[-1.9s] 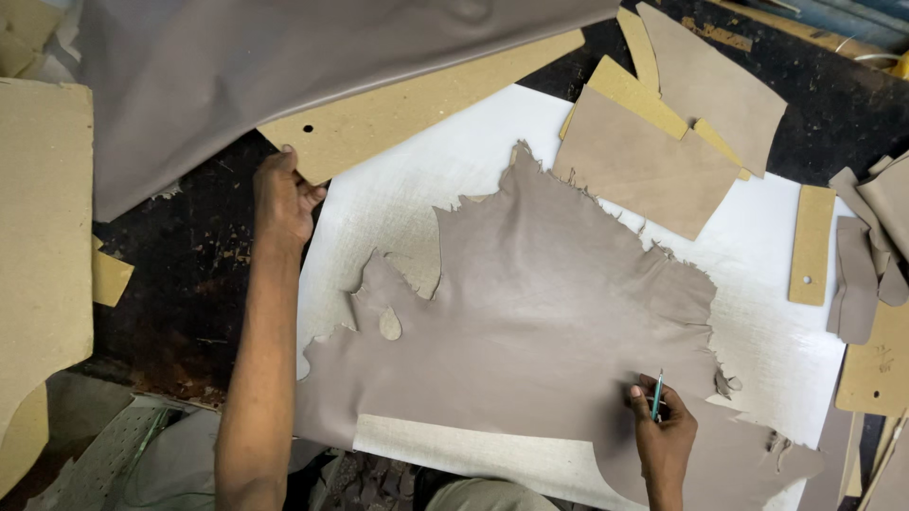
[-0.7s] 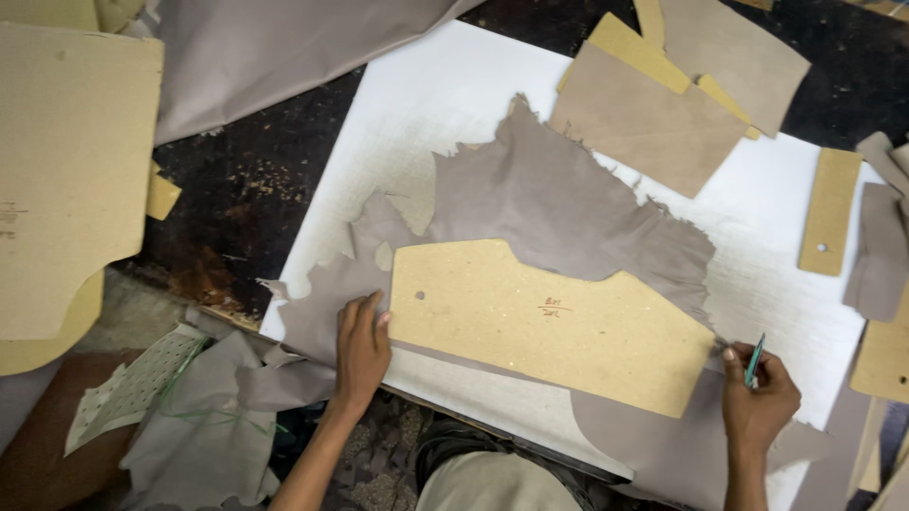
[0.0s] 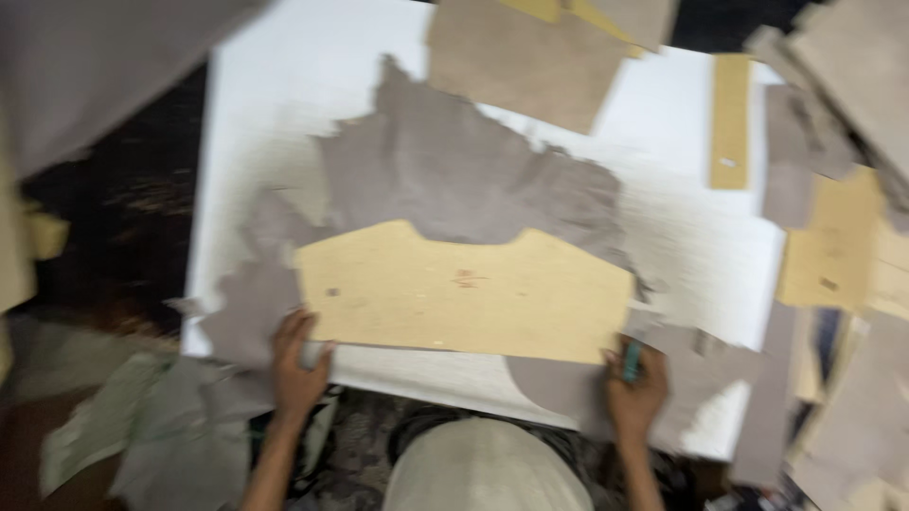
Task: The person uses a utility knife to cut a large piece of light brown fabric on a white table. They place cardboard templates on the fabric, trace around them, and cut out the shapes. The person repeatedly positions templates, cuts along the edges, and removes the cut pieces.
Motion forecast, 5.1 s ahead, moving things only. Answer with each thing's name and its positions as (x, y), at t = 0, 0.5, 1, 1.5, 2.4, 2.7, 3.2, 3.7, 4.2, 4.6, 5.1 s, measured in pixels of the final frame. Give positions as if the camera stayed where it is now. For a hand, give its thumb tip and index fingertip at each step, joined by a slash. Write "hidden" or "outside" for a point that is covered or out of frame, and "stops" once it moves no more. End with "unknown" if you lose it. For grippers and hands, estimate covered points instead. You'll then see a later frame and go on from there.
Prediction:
yoke-shaped cardboard template: (462, 295) (430, 266) (443, 275) (443, 292) (418, 286) (423, 294) (418, 278) (434, 274) (422, 286) (425, 288) (438, 283)
teal utility knife: (631, 361) (486, 244) (471, 251) (471, 274) (520, 329) (524, 342) (590, 358) (613, 396) (650, 323) (636, 316) (628, 300)
ragged taupe leather hide: (462, 199) (462, 199) (437, 165) (446, 183) (438, 175) (438, 175) (438, 175) (438, 175) (452, 183) (442, 188) (442, 178)
left hand: (331, 340)/(314, 313) (244, 209)/(227, 214) (235, 217)/(231, 223) (240, 228)/(233, 231) (292, 315)/(266, 277) (295, 315)/(270, 278) (311, 308)/(274, 260) (320, 307)/(280, 268) (326, 303)/(290, 262) (365, 261)/(326, 221) (365, 258)/(323, 221)
right hand: (609, 355)/(623, 340) (478, 250)/(481, 236) (476, 256)/(471, 238) (472, 274)/(466, 249) (486, 330)/(510, 302) (493, 339)/(515, 313) (570, 352)/(584, 339) (590, 362)/(594, 356) (631, 321)/(637, 316) (642, 324)/(641, 314) (614, 304)/(625, 299)

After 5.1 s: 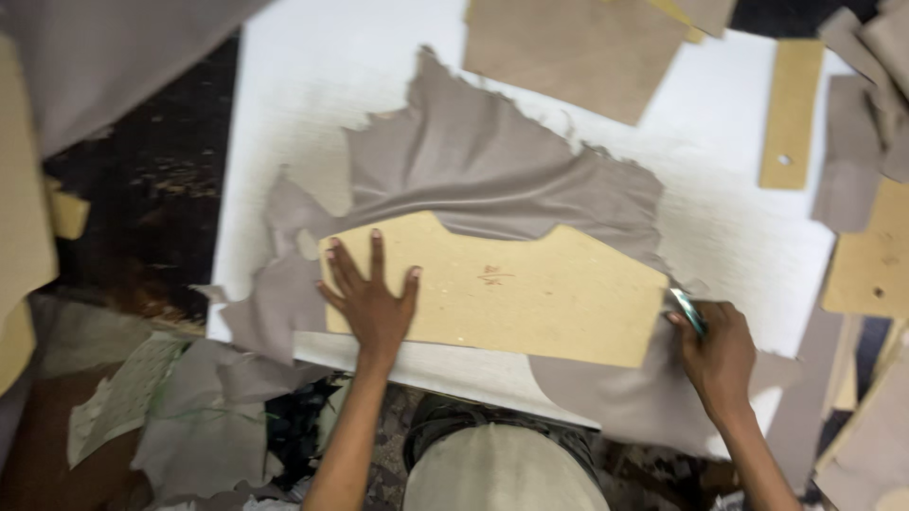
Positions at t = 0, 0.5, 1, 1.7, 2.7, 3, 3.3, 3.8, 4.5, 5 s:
yoke-shaped cardboard template: (490, 294) (517, 287) (510, 297) (506, 301) (526, 304) (512, 298) (458, 300) (425, 306) (467, 293) (471, 286)
teal utility knife: (689, 311) (640, 285) (628, 291) (621, 293) (634, 293) (587, 311) (366, 318) (333, 314) (653, 378) (661, 408)
ragged taupe leather hide: (490, 185) (500, 170) (501, 182) (490, 188) (497, 191) (496, 189) (474, 183) (468, 170) stops
left hand: (416, 270)/(373, 233) (313, 235)/(277, 241) (312, 239)/(304, 238) (310, 258)/(308, 247) (299, 249)/(295, 237) (280, 230)/(259, 237) (231, 234)/(226, 233) (307, 338)/(294, 303) (332, 330)/(311, 290) (343, 324)/(315, 287)
right hand: (674, 315)/(684, 310) (642, 295)/(641, 266) (634, 303)/(637, 264) (631, 304)/(633, 263) (641, 320)/(640, 280) (580, 304)/(577, 272) (349, 331)/(355, 276) (325, 330)/(325, 282) (627, 375)/(643, 359) (629, 379)/(639, 361)

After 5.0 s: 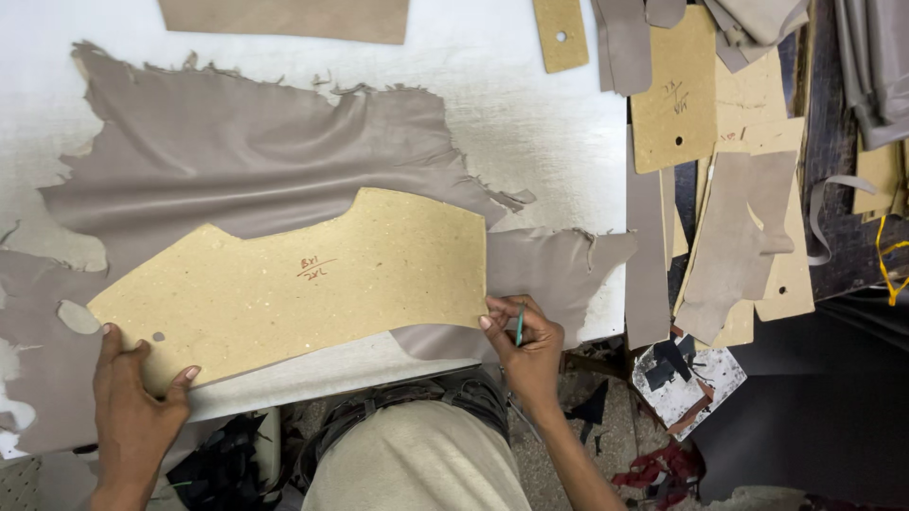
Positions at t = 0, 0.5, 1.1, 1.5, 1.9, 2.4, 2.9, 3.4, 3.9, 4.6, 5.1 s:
yoke-shaped cardboard template: (305, 287) (311, 288) (294, 291) (303, 288) (306, 290) (251, 314) (283, 291) stops
teal utility knife: (518, 328) (509, 298) (500, 296) (504, 295) (505, 305) (181, 298) (85, 293) (196, 210) (216, 247) (300, 231) (392, 176)
left hand: (195, 374)/(146, 349) (188, 371)/(139, 348) (177, 379)/(126, 356) (178, 386)/(131, 368) (156, 398)/(109, 378) (188, 379)/(103, 347) (214, 363)/(169, 325) (232, 356)/(160, 309) (245, 358)/(171, 309) (262, 352)/(185, 305) (269, 357)/(196, 310)
right hand: (486, 313)/(490, 294) (492, 297)/(489, 283) (483, 292)/(481, 276) (486, 292)/(488, 273) (478, 305)/(484, 287) (214, 310)/(175, 286) (99, 327)/(64, 309) (208, 245)/(165, 220) (230, 267)/(207, 247) (318, 247)/(282, 228) (403, 203)/(366, 195)

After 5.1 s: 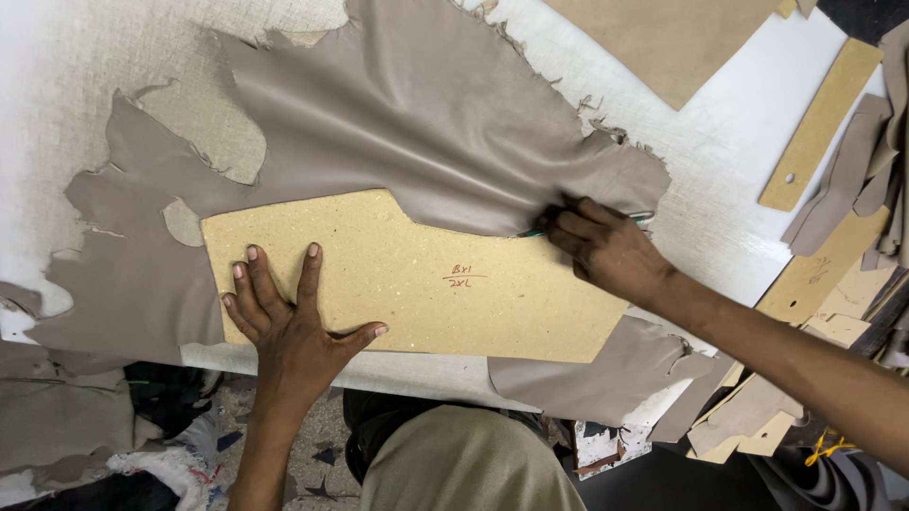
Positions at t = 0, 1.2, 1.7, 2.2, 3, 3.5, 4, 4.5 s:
teal utility knife: (582, 224) (656, 295) (637, 296) (614, 338) (518, 374) (159, 270) (127, 255) hidden
left hand: (380, 333)/(310, 252) (382, 332)/(302, 243) (574, 343)/(597, 288) (587, 348)/(621, 284) (343, 312)/(255, 253) (287, 262)/(269, 199) (255, 271)/(259, 199) (288, 241)/(260, 160)
right hand: (576, 251)/(547, 226) (651, 314)/(650, 290) (635, 307)/(635, 292) (611, 342)/(611, 332) (523, 386)/(520, 363) (171, 290)/(160, 254) (127, 270)/(121, 252) (232, 377)/(232, 331)

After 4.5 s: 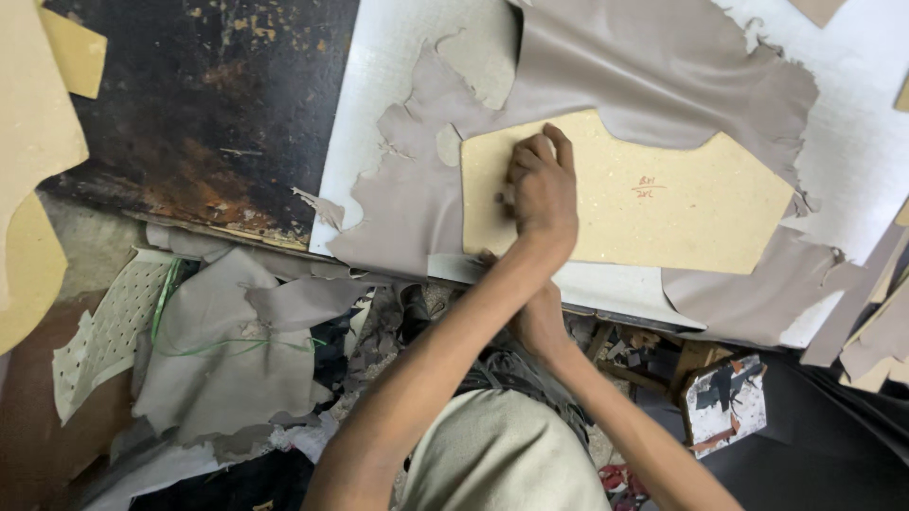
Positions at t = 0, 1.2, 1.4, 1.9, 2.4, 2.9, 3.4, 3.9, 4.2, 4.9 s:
yoke-shaped cardboard template: (632, 202) (632, 202) (650, 184) (389, 1) outside outside outside outside outside hidden
teal utility knife: hidden (808, 268) (797, 266) (763, 256) (806, 236) outside (789, 291) (656, 238) (679, 225) (874, 248)
yoke-shaped taupe leather panel: hidden hidden hidden (617, 190) (641, 195) (733, 205) (644, 219) (601, 205) (583, 203) (805, 207)
left hand: (537, 185)/(542, 121) (566, 192)/(572, 88) (563, 184)/(563, 92) (251, 173)/(218, 154) outside (491, 246)/(519, 213) (488, 230)/(505, 221) (487, 239)/(500, 211) (502, 240)/(508, 203) (505, 239)/(509, 208)
right hand: (498, 284)/(490, 255) (785, 285)/(772, 257) (799, 279)/(779, 255) (752, 254)/(759, 249) (768, 240)/(788, 251) outside (761, 286)/(774, 277) (633, 250)/(645, 227) (640, 218)/(652, 208) (859, 231)/(857, 223)

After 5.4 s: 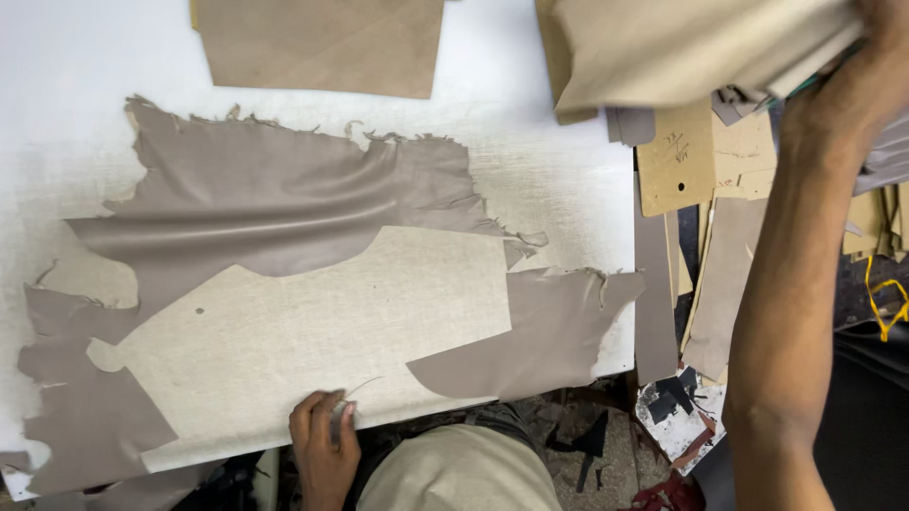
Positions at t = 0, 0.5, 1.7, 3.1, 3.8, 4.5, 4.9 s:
teal utility knife: (795, 88) (610, 224) (378, 310) (495, 298) (426, 410) (442, 328) (444, 327)
small pointed taupe leather offcut: (547, 338) (547, 338) (440, 346) (353, 344) (323, 366) (322, 348) (291, 355)
left hand: (345, 411)/(340, 397) (347, 459)/(349, 452) (383, 384)/(372, 359) (242, 368)/(236, 371) (200, 364)/(187, 387) (245, 365)/(222, 337) (325, 367)/(291, 325)
right hand: (830, 1)/(846, 10) (591, 221)/(594, 216) (392, 319)/(373, 314) (470, 313)/(481, 306) (403, 427)/(421, 433) (419, 329)/(427, 332) (424, 329)/(442, 334)

